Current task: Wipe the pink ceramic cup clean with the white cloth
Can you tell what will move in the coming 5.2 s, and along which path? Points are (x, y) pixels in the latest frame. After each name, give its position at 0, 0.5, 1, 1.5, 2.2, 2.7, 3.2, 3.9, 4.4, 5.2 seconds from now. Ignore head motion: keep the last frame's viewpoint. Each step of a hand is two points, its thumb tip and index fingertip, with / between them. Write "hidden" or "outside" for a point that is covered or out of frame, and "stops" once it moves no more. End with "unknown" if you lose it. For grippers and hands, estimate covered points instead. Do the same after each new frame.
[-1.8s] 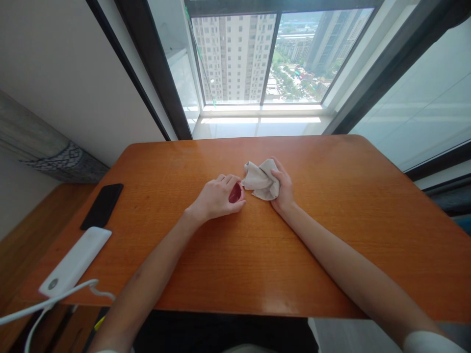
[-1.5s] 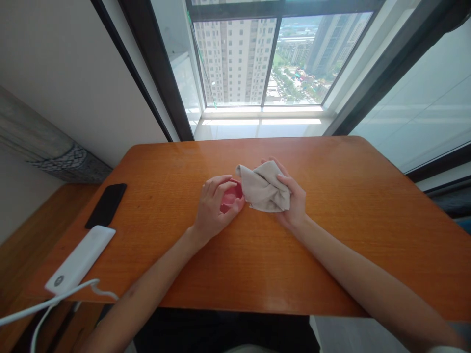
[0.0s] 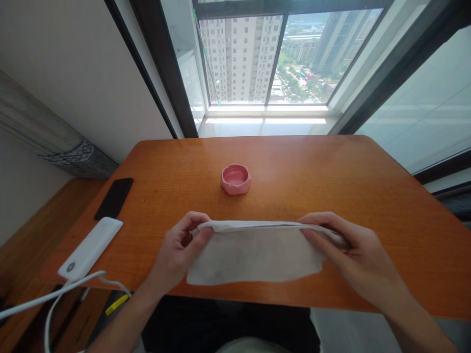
white cloth: (258, 252) (244, 233) (247, 233) (248, 234) (246, 229) (243, 231) (245, 230) (249, 270) (261, 254) (263, 243)
left hand: (212, 227)/(210, 229) (203, 217)/(203, 214) (196, 234)/(196, 235) (212, 206)/(208, 207) (237, 237)/(237, 211) (219, 234)/(214, 205) (198, 249)/(204, 247) (213, 307)/(222, 312) (245, 235)/(243, 240) (251, 229)/(255, 215)
right hand: (304, 229)/(299, 227) (285, 216)/(284, 218) (304, 242)/(306, 244) (290, 217)/(292, 215) (260, 238)/(259, 209) (262, 247)/(266, 215) (267, 269)/(250, 257) (264, 323)/(261, 311) (281, 251)/(280, 258) (285, 239)/(285, 216)

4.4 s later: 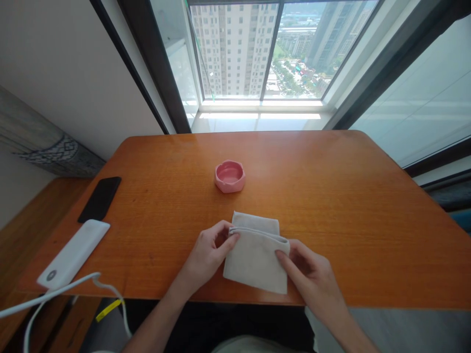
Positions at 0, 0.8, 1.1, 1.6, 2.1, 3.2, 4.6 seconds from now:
white cloth: (256, 255) (258, 244) (258, 242) (230, 223) (226, 220) stops
left hand: (240, 235)/(238, 240) (246, 229)/(250, 215) (256, 248)/(255, 219) (229, 226)/(226, 202) (196, 178)/(197, 166) (200, 170)/(199, 161) (200, 171)/(200, 161)
right hand: (277, 252)/(276, 258) (282, 238)/(281, 215) (260, 252)/(264, 221) (234, 230)/(235, 205) (259, 179)/(258, 165) (257, 168)/(260, 158) (257, 168)/(259, 159)

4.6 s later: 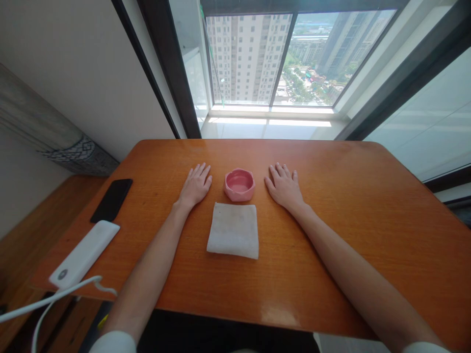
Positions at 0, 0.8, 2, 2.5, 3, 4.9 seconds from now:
pink ceramic cup: (239, 184) (239, 184) (350, 157) (357, 170) stops
white cloth: (234, 230) (234, 230) (234, 230) (234, 230) (234, 230) (443, 201)
right hand: (267, 178)/(270, 167) (267, 178)/(269, 168) (340, 159)/(355, 163) (342, 173)/(358, 176) (343, 173)/(376, 168) (425, 189)/(453, 181)

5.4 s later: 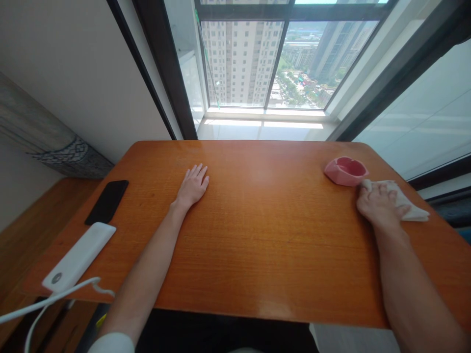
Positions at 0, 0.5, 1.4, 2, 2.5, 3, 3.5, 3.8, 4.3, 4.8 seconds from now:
pink ceramic cup: (346, 171) (346, 171) (346, 171) (346, 171) (346, 171) (346, 171) (346, 171) (343, 169) (326, 161) (243, 199)
white cloth: (396, 200) (385, 197) (380, 200) stops
right hand: (365, 186)/(374, 182) (354, 186)/(362, 182) (275, 196)/(274, 181) (275, 195)/(274, 181) (275, 195)/(274, 181) (293, 186)/(292, 170) (331, 178)/(345, 165) (337, 178)/(342, 174) (321, 177)/(321, 174) (255, 215)/(248, 211)

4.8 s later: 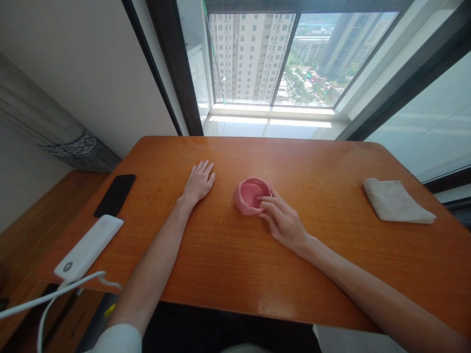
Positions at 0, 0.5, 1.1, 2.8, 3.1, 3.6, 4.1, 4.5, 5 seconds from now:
white cloth: (395, 202) (395, 202) (395, 202) (346, 189) (248, 239) (246, 241) (250, 245) (251, 253) (253, 265)
left hand: (213, 174)/(212, 164) (213, 174)/(213, 164) (213, 174)/(213, 164) (213, 174)/(212, 165) (213, 174)/(212, 164) (213, 174)/(212, 165) (215, 178)/(220, 172) (231, 241)/(230, 240) (230, 278)/(234, 277)
right hand: (263, 213)/(256, 209) (261, 213)/(253, 209) (289, 200)/(284, 178) (321, 201)/(368, 172) (246, 264)/(224, 236) (257, 244)/(244, 234) (265, 234)/(264, 213) (269, 244)/(264, 238) (282, 273)/(280, 274)

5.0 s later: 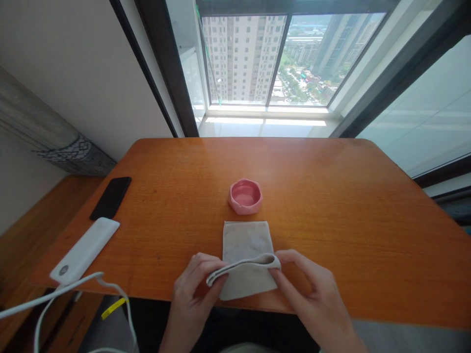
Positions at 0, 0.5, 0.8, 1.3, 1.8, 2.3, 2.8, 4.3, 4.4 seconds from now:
white cloth: (247, 260) (251, 251) (253, 251) (249, 249) (249, 251) (249, 251) (249, 251) (242, 200) (242, 200)
left hand: (224, 273)/(228, 272) (234, 230)/(235, 232) (232, 232)/(233, 216) (246, 247)/(245, 219) (225, 206)/(218, 181) (221, 179)/(216, 167) (221, 180)/(216, 168) unknown
right hand: (273, 266)/(271, 267) (266, 232)/(269, 237) (275, 235)/(272, 219) (255, 248)/(254, 221) (274, 214)/(270, 193) (271, 191)/(268, 178) (265, 204)/(270, 213) (249, 217)/(238, 206) (247, 219)/(233, 199)

